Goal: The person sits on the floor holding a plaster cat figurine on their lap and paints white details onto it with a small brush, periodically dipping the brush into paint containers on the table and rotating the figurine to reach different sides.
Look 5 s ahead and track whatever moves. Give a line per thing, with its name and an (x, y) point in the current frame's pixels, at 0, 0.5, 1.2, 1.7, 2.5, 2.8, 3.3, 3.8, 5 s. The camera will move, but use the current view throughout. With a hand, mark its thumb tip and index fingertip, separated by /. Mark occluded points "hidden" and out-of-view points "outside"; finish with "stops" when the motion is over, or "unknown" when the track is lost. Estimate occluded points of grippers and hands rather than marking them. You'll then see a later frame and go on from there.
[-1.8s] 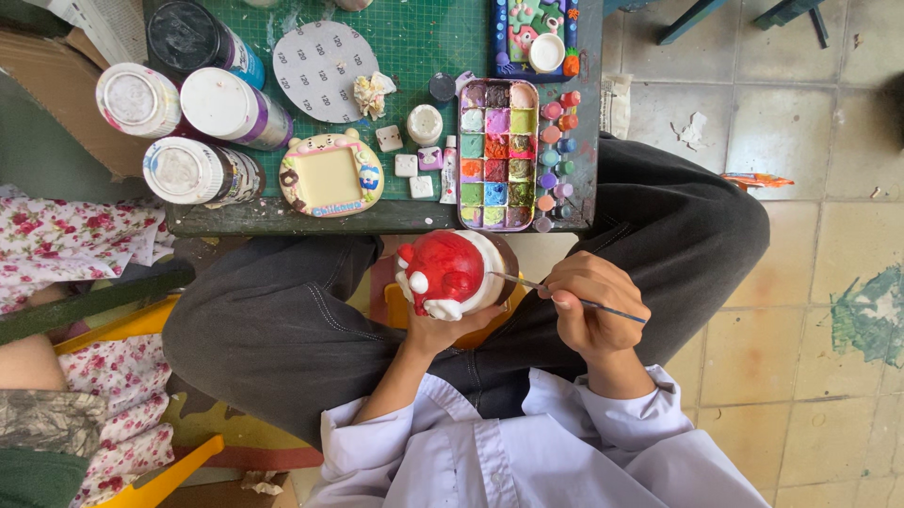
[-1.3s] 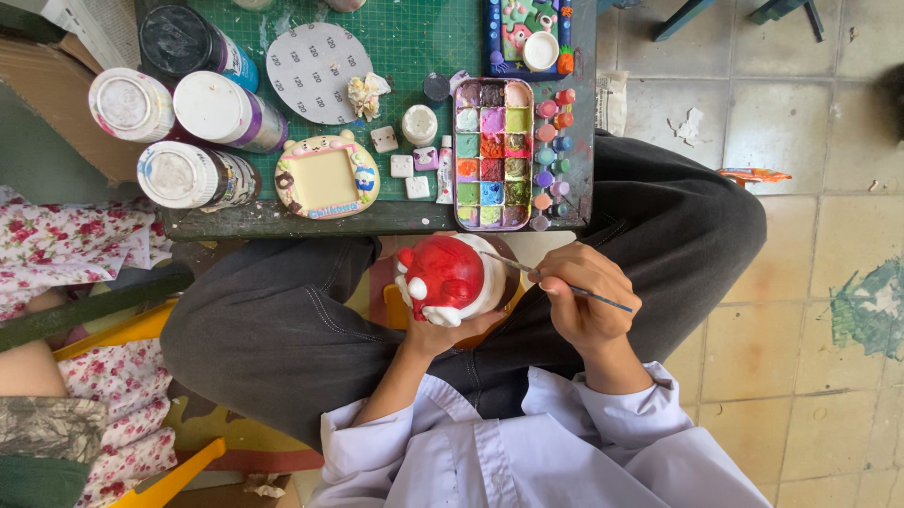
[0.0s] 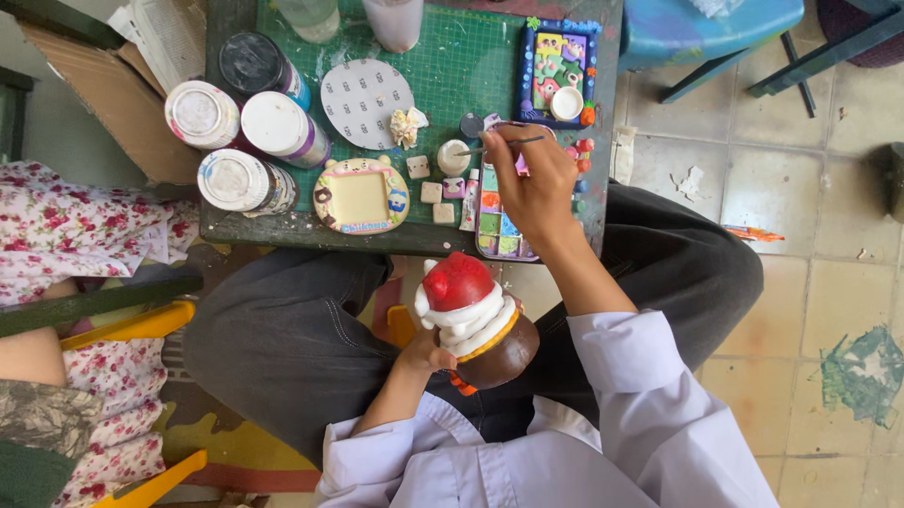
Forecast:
red, white and brown plaster cat figurine: (473, 320) (475, 315) (485, 310) (492, 322) (512, 328) (505, 322) (505, 306) (493, 306) (489, 296)
thin blue-handled paintbrush: (499, 147) (476, 147) (601, 281) (604, 303) (639, 285) (635, 271) (627, 275) (639, 315) (567, 348)
left hand: (455, 357)/(486, 275) (449, 353)/(493, 274) (468, 345)/(484, 268) (500, 384)/(466, 260) (516, 367)/(494, 312) (508, 364)/(506, 317) (518, 346)/(484, 291) (510, 356)/(446, 266) (504, 329)/(439, 261)
right hand: (486, 130)/(495, 131) (446, 137)/(459, 134) (637, 262)/(605, 275) (648, 278)/(615, 293) (676, 260)/(655, 269) (675, 260)/(654, 268) (675, 265)/(651, 270) (690, 318)/(656, 316) (563, 357)/(566, 337)

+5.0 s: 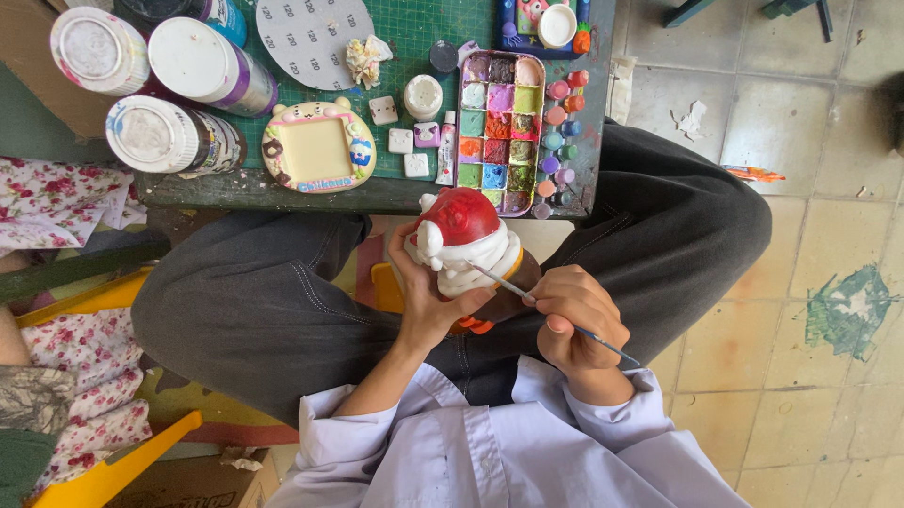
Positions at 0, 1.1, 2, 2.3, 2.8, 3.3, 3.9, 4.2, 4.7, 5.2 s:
red, white and brown plaster cat figurine: (472, 255) (470, 260) (437, 295) (433, 296) (434, 296) (437, 298) (437, 299) (439, 301) stops
thin blue-handled paintbrush: (554, 313) (597, 291) (556, 289) (543, 316) (532, 332) (531, 332) (541, 331) (539, 326) (550, 305) (542, 305)
left hand: (488, 290)/(417, 218) (491, 291)/(423, 222) (467, 327)/(384, 225) (468, 326)/(379, 226) (466, 327)/(381, 231) (471, 329)/(387, 228) (468, 332)/(389, 233) (470, 336)/(396, 238) (471, 342)/(402, 242) (470, 344)/(404, 243)
right hand: (550, 324)/(554, 301) (611, 295)/(599, 277) (542, 298)/(533, 279) (526, 344)/(517, 299) (507, 359)/(510, 314) (506, 354)/(508, 312) (507, 345)/(514, 310) (507, 336)/(516, 306) (519, 313)/(527, 295) (517, 312)/(525, 297)

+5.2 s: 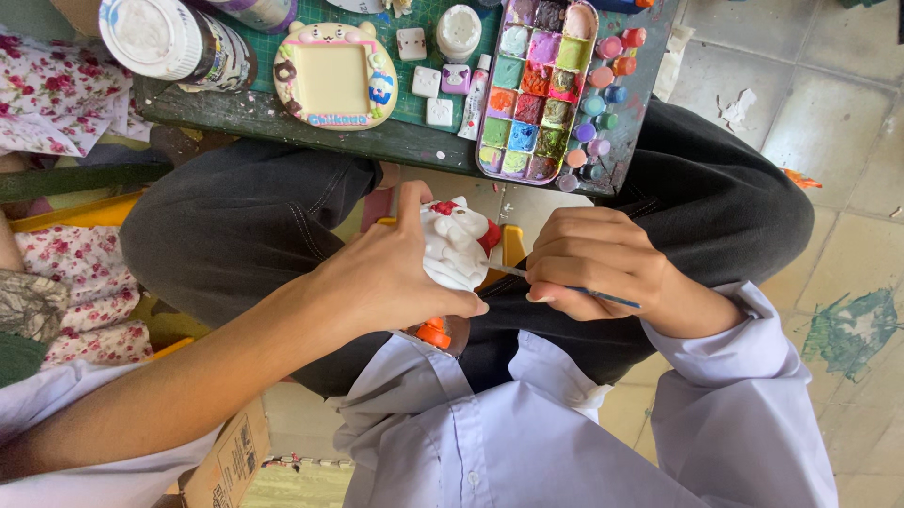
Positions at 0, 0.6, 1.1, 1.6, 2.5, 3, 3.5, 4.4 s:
red, white and brown plaster cat figurine: (448, 271) (448, 272) (447, 271) (446, 270) (436, 273) (429, 270) (430, 267) (452, 297)
thin blue-handled paintbrush: (558, 282) (559, 285) (559, 293) (566, 299) (576, 296) (582, 294) (561, 320) (549, 224)
left hand: (472, 312)/(416, 197) (472, 314)/(417, 202) (477, 313)/(415, 206) (472, 312)/(409, 196) (454, 309)/(403, 200) (440, 298)/(400, 200) (431, 276)/(407, 199) (470, 314)/(439, 224)
right hand: (529, 286)/(540, 271) (524, 294)/(537, 271) (523, 298)/(537, 277) (532, 299)/(544, 285) (546, 297)/(555, 283) (560, 302)/(559, 279) (542, 343)/(544, 299) (533, 226)/(536, 237)

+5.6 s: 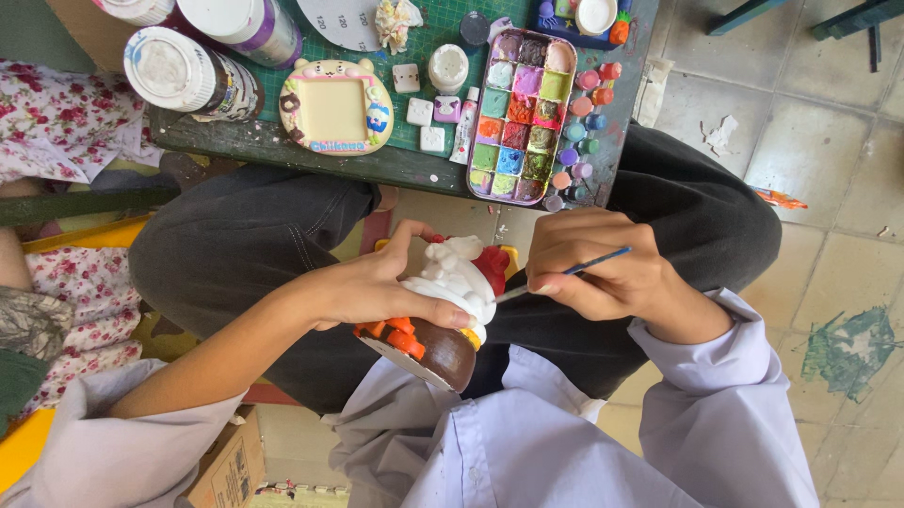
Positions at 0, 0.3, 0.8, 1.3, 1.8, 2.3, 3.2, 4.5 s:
red, white and brown plaster cat figurine: (439, 308) (440, 306) (437, 293) (445, 274) (438, 271) (418, 289) (417, 301) (415, 300)
thin blue-handled paintbrush: (559, 275) (554, 294) (643, 149) (481, 82) (500, 56) (597, 151) (529, 252) (530, 264)
left hand: (456, 321)/(433, 239) (453, 320)/(433, 240) (446, 300)/(432, 232) (449, 277)/(435, 216) (443, 276)/(426, 216) (411, 281)/(420, 227) (418, 289)/(420, 244) (417, 288)/(419, 244)
right hand: (534, 282)/(540, 272) (533, 300)/(543, 291) (604, 134)/(589, 136) (446, 68)/(451, 54) (481, 33)/(493, 31) (614, 119)/(592, 151) (510, 271)/(512, 252) (506, 295)/(507, 261)

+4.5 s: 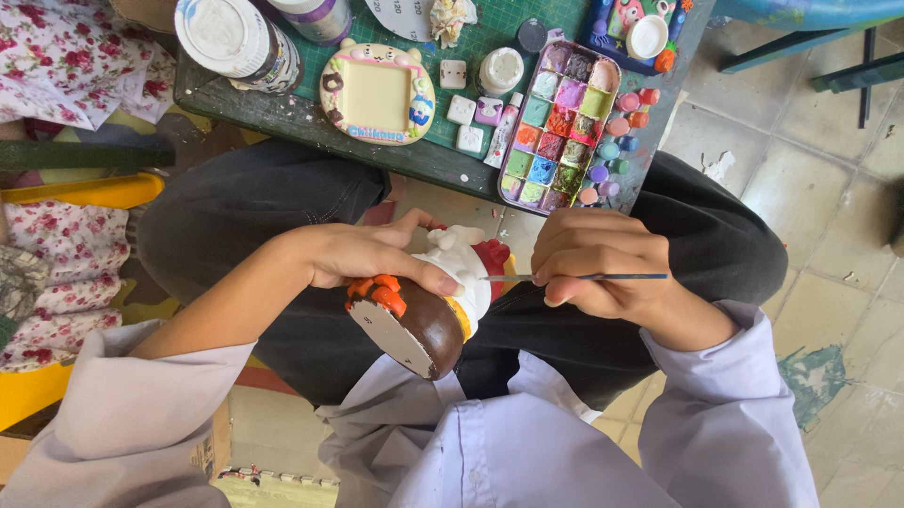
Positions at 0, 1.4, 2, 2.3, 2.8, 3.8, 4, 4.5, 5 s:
thin blue-handled paintbrush: (572, 277) (569, 291) (569, 312) (569, 317) (621, 280) (584, 305) stops
left hand: (444, 287)/(438, 241) (446, 288)/(438, 239) (445, 285)/(436, 241) (446, 285)/(437, 241) (421, 274)/(454, 233) (402, 295)/(451, 236) stops
right hand: (547, 305)/(547, 271) (542, 317)/(546, 284) (542, 347)/(545, 304) (536, 353)/(543, 305) (618, 293)/(596, 271) (575, 317)/(565, 299) (573, 316)/(563, 298) stops

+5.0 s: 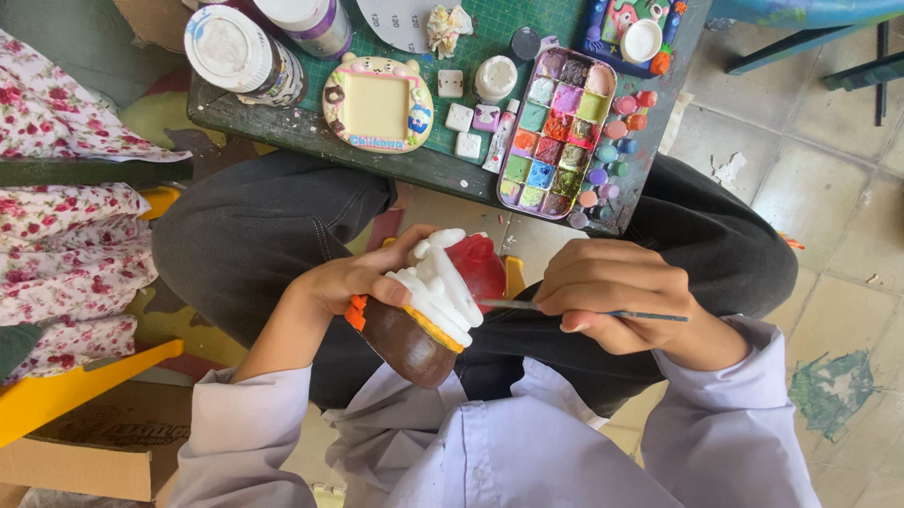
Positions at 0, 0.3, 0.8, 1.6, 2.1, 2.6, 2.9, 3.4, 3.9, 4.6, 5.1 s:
red, white and brown plaster cat figurine: (429, 305) (427, 308) (428, 309) (435, 306) (441, 304) (442, 303) (442, 302) (439, 298) (436, 292) (443, 284) (451, 278)
thin blue-handled paintbrush: (579, 309) (575, 299) (580, 307) (579, 295) (578, 301) (572, 300) (570, 297) (572, 305) (572, 303) (606, 116) (535, 89)
left hand: (404, 301)/(453, 238) (396, 307)/(450, 239) (409, 315)/(447, 243) (427, 325)/(440, 236) (437, 326)/(435, 231) (438, 327)/(433, 230) (441, 324)/(435, 230) (442, 313)/(434, 230) (432, 290)/(434, 229) (433, 277)/(442, 231) (441, 271)/(449, 227)
right hand: (562, 319)/(552, 299) (562, 308)/(554, 291) (563, 304)/(557, 296) (556, 296)/(552, 290) (561, 314)/(558, 285) (553, 315)/(554, 292) (553, 310)/(553, 287) (545, 318)/(553, 298) (543, 319)/(552, 295) (608, 105)/(600, 104) (523, 92)/(531, 82)

